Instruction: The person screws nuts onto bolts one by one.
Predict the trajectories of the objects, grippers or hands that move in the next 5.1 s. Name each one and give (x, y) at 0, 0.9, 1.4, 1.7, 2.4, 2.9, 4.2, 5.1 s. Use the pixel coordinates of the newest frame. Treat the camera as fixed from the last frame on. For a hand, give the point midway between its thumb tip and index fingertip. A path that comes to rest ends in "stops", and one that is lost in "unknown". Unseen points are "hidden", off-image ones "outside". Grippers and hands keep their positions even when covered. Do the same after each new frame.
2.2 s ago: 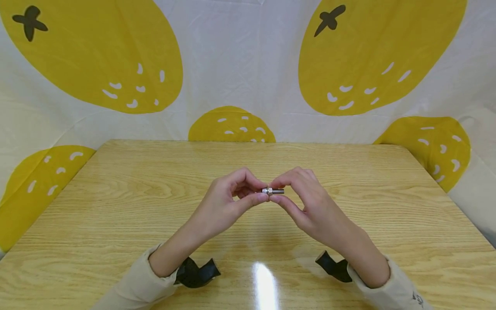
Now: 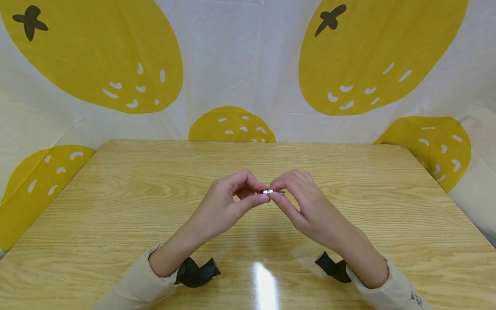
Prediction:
silver socket-head bolt: (273, 192) (234, 175) (226, 187) (227, 188) (238, 193) (247, 196) stops
silver hex nut: (270, 191) (231, 175) (223, 186) (223, 188) (239, 187) (251, 186) stops
silver socket-head bolt: hidden (249, 202) (249, 202) (249, 202) (249, 202) (247, 205) (251, 195) (254, 179)
left hand: (266, 198) (229, 177) (219, 187) (218, 190) (244, 193) (246, 208) (245, 199) (247, 185)
right hand: (270, 199) (269, 193) (273, 192) (273, 190) (274, 191) (274, 192) (279, 189) (289, 216)

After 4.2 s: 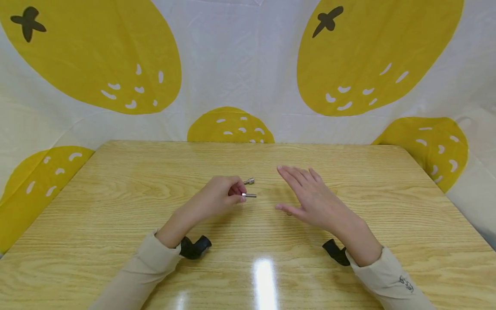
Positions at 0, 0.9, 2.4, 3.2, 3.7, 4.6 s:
silver socket-head bolt: (250, 195) (251, 179) (255, 183) (258, 185) (261, 188) (263, 188)
silver hex nut: hidden (289, 211) hidden (283, 187) (278, 184) (275, 187)
left hand: (244, 200) (245, 185) (249, 188) (251, 190) (256, 194) (257, 194)
right hand: (277, 189) (287, 217) (292, 215) (280, 192) (276, 188) (272, 192)

